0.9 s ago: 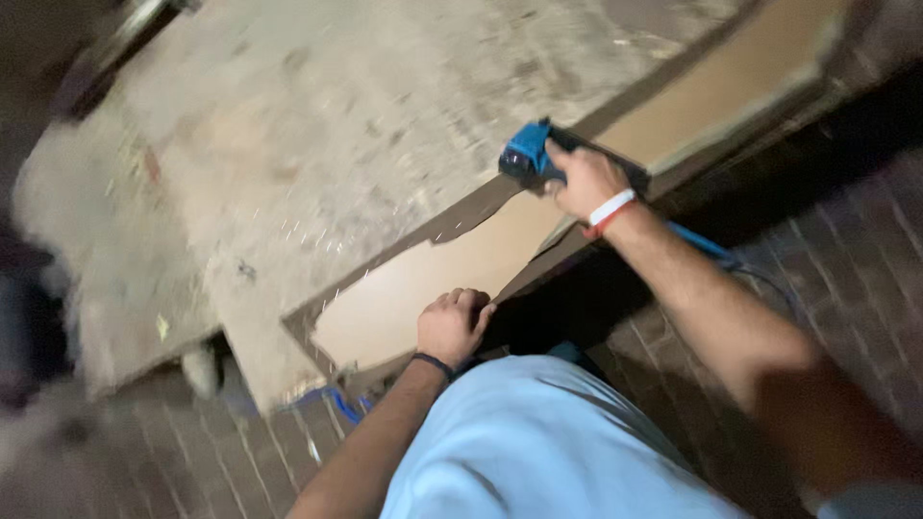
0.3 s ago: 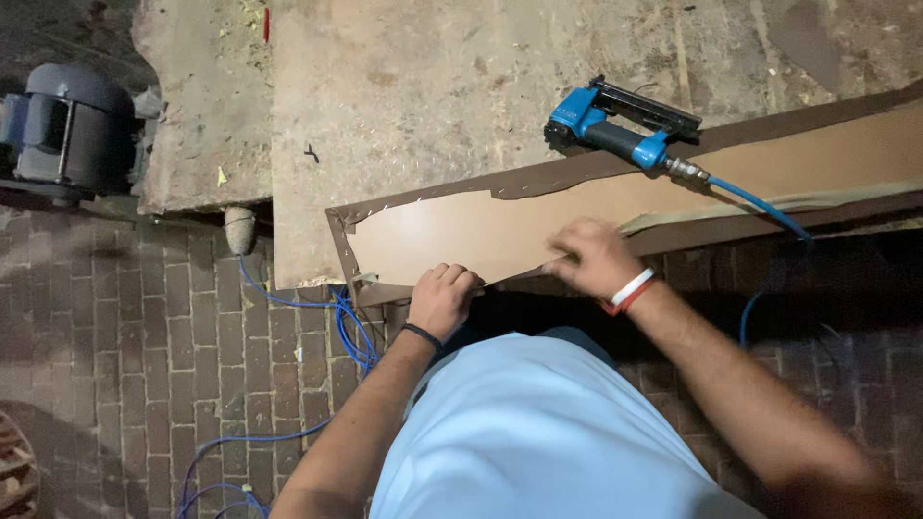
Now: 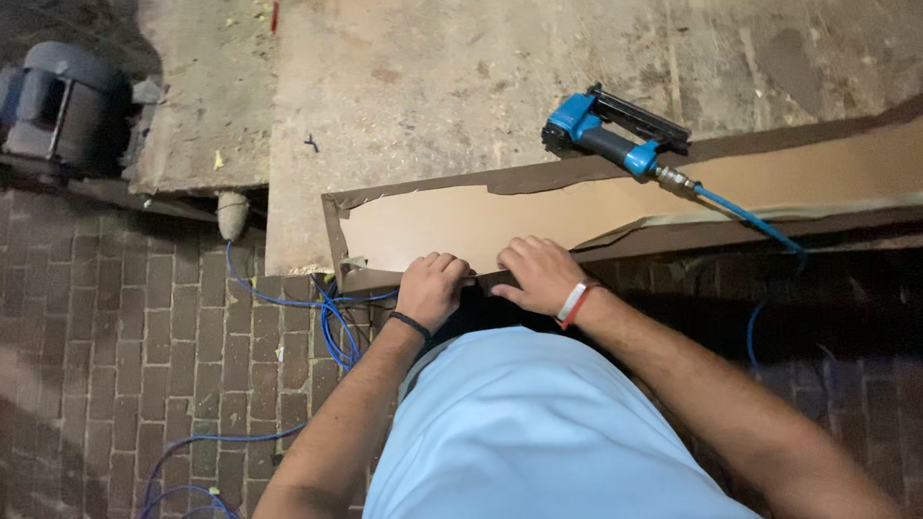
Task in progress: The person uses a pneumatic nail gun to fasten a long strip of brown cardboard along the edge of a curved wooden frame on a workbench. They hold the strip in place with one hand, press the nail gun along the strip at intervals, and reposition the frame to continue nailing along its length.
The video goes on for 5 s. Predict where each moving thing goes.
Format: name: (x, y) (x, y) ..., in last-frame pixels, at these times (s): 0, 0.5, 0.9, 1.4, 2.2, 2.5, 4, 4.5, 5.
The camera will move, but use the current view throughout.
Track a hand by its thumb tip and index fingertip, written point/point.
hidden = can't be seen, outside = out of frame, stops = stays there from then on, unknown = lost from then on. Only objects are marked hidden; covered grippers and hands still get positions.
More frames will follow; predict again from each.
blue and black pneumatic nail gun: (611, 134) (611, 134) (611, 134) (611, 134) (611, 134) (611, 134) (440, 192) (410, 253) (449, 208)
long wooden panel with brown edging: (591, 216) (593, 212) (592, 217) (584, 221) (558, 224) (546, 224) (589, 210) (581, 199) (594, 209)
left hand: (467, 282)/(465, 275) (473, 279)/(467, 274) (438, 287)/(433, 283) (408, 289)/(391, 283) (470, 262)/(475, 241) (456, 279)/(458, 253) (446, 256)/(412, 285) (450, 248)/(410, 279) (461, 244)/(406, 284)
right hand: (496, 294)/(507, 269) (481, 285)/(496, 267) (480, 282)/(499, 269) (449, 297)/(458, 280) (462, 303)/(468, 287) (454, 275)/(468, 273) (467, 195)/(456, 173) (430, 251)/(429, 226) (467, 218)/(463, 196)

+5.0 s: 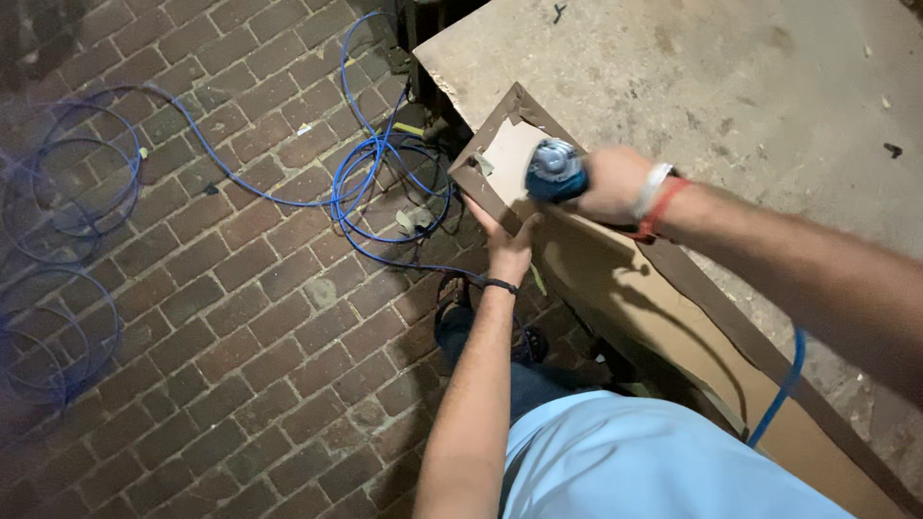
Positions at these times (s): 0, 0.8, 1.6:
blue and black pneumatic nail gun: (580, 180) (692, 245) (692, 245)
long wooden panel with brown edging: (649, 310) (620, 298) (620, 303)
left hand: (536, 217)/(464, 193) (507, 273)/(552, 261) (533, 275)/(518, 256)
right hand: (572, 205)/(585, 189) (524, 284)/(552, 275) (539, 269)/(557, 275)

